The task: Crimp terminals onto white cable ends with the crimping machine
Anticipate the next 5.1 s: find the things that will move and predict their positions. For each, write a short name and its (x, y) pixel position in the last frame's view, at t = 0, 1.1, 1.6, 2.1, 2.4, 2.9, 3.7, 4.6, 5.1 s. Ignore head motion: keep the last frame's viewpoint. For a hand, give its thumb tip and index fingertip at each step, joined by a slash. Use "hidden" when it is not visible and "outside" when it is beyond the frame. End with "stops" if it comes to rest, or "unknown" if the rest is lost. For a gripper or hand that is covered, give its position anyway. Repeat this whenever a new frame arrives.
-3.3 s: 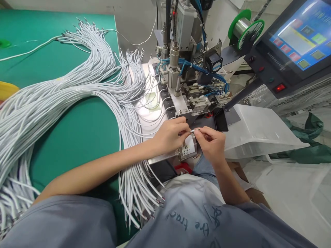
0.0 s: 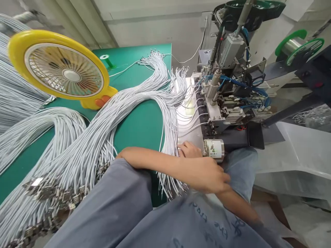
white cable: hidden hidden hidden hidden hidden hidden (189, 151) (188, 133) (186, 135)
left hand: (223, 181)/(219, 185) (192, 178)/(190, 171) (165, 172)/(169, 166) (170, 168)/(170, 161) (170, 159)/(169, 153) (166, 160)/(169, 153) (182, 178)/(178, 172) (206, 182)/(205, 178) (218, 238)/(212, 203)
right hand: (180, 148)/(177, 146) (180, 142)/(174, 135) (177, 143)/(170, 136) (177, 139)/(173, 135) (177, 140)/(173, 133) (177, 146)/(172, 145) (186, 170)/(191, 170) (187, 141)/(185, 137) (187, 139)/(185, 141)

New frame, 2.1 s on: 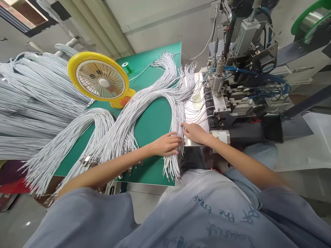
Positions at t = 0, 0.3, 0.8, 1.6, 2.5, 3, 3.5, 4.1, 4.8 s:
white cable: hidden hidden hidden (195, 141) (195, 124) (192, 126) (204, 123) (221, 117) (220, 118)
left hand: (177, 154)/(178, 149) (177, 146)/(177, 142) (174, 147)/(177, 143) (187, 162)/(185, 159) (202, 161)/(205, 161) (210, 204)/(211, 182) (229, 138)/(235, 135) (217, 118)/(222, 119) (218, 119)/(220, 122)
right hand: (183, 130)/(180, 127) (184, 131)/(180, 125) (183, 136)/(180, 135) (191, 156)/(196, 158) (193, 131)/(192, 129) (193, 130)/(192, 132) (216, 130)/(212, 132) (219, 117)/(220, 118) (222, 117)/(220, 120)

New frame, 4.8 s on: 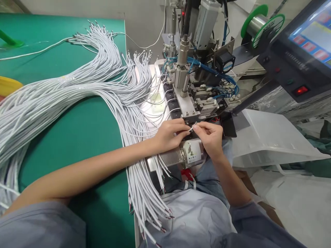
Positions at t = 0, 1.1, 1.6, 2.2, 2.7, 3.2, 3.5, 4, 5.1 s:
white cable: (191, 128) (191, 130) (191, 129) (191, 129) (190, 129) (186, 132) (180, 122) (176, 121) (176, 121)
left hand: (190, 131)/(192, 133) (188, 132)/(190, 133) (184, 131)/(185, 131) (186, 132)/(188, 131) (184, 133)/(186, 132) (173, 135)/(173, 141) (173, 128)/(173, 130) (201, 164)/(195, 170) (184, 130)/(191, 132)
right hand: (194, 126)/(192, 130) (194, 128)/(192, 133) (196, 126)/(195, 131) (193, 127)/(195, 133) (194, 125)/(196, 133) (197, 125)/(200, 133) (182, 164)/(182, 163) (178, 167)/(174, 168) (194, 132)/(192, 135)

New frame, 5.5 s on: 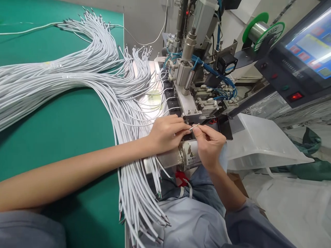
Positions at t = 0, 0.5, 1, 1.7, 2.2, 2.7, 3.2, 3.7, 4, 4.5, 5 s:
white cable: (192, 127) (191, 131) (190, 130) (191, 130) (190, 129) (190, 129) (187, 132) (180, 120) (175, 120) stops
white cable: hidden hidden hidden hidden hidden hidden hidden hidden (174, 169) (198, 128) (195, 129)
left hand: (189, 129)/(189, 131) (189, 131)/(188, 133) (181, 132)/(185, 131) (182, 135)/(188, 131) (183, 135)/(187, 132) (183, 134)/(187, 132) (178, 133)/(177, 136) (168, 128)/(171, 129) (190, 143)/(186, 145) (189, 129)/(194, 129) (189, 130)/(193, 132)
right hand: (195, 128)/(191, 134) (195, 128)/(192, 134) (195, 128)/(195, 133) (194, 128)/(195, 135) (193, 126)/(194, 133) (194, 126)/(195, 134) (192, 125)/(196, 134) (186, 167)/(185, 168) (178, 171)/(177, 173) (197, 130)/(199, 127) (197, 130)/(194, 134)

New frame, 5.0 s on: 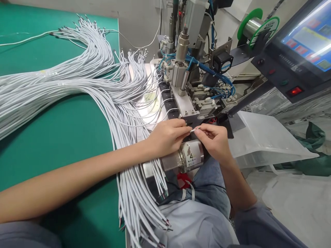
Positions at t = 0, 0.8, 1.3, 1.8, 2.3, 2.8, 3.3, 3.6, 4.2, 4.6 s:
white cable: (193, 130) (191, 131) (191, 132) (190, 131) (191, 129) (190, 129) (190, 130) (186, 131) (185, 131) (181, 129)
left hand: (187, 131)/(191, 133) (188, 133)/(187, 137) (184, 132)/(186, 134) (179, 134)/(184, 134) (178, 135)/(187, 131) (181, 134)/(186, 131) (179, 135)/(187, 131) (173, 138)/(172, 143) (172, 137)/(172, 142) (170, 133)/(171, 135)
right hand: (195, 131)/(193, 135) (193, 130)/(191, 136) (194, 131)/(195, 140) (198, 129)/(195, 134) (192, 128)/(196, 135) (192, 128)/(195, 135) (191, 126)/(194, 134) (195, 128)/(190, 129) (200, 126)/(194, 130) (206, 132)/(206, 140)

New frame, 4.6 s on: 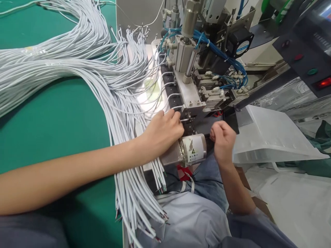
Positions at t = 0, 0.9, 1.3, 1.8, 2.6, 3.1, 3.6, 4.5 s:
white cable: (184, 121) (174, 98) stops
white cable: hidden (160, 139) (199, 131) (204, 129) (200, 129) (200, 125) (197, 123) (194, 123)
left hand: (172, 125)/(172, 128) (210, 161)/(210, 153) (199, 131)/(204, 127) (198, 129)/(202, 135) (192, 129)/(200, 135) (191, 128)/(196, 129) (189, 128)/(190, 128) (181, 130)/(189, 125)
right hand: (211, 126)/(211, 134) (182, 159)/(172, 158) (203, 132)/(206, 130) (209, 127)/(203, 127) (203, 128)/(199, 130) (202, 125)/(197, 130) (203, 122)/(198, 126) (195, 120)/(198, 127)

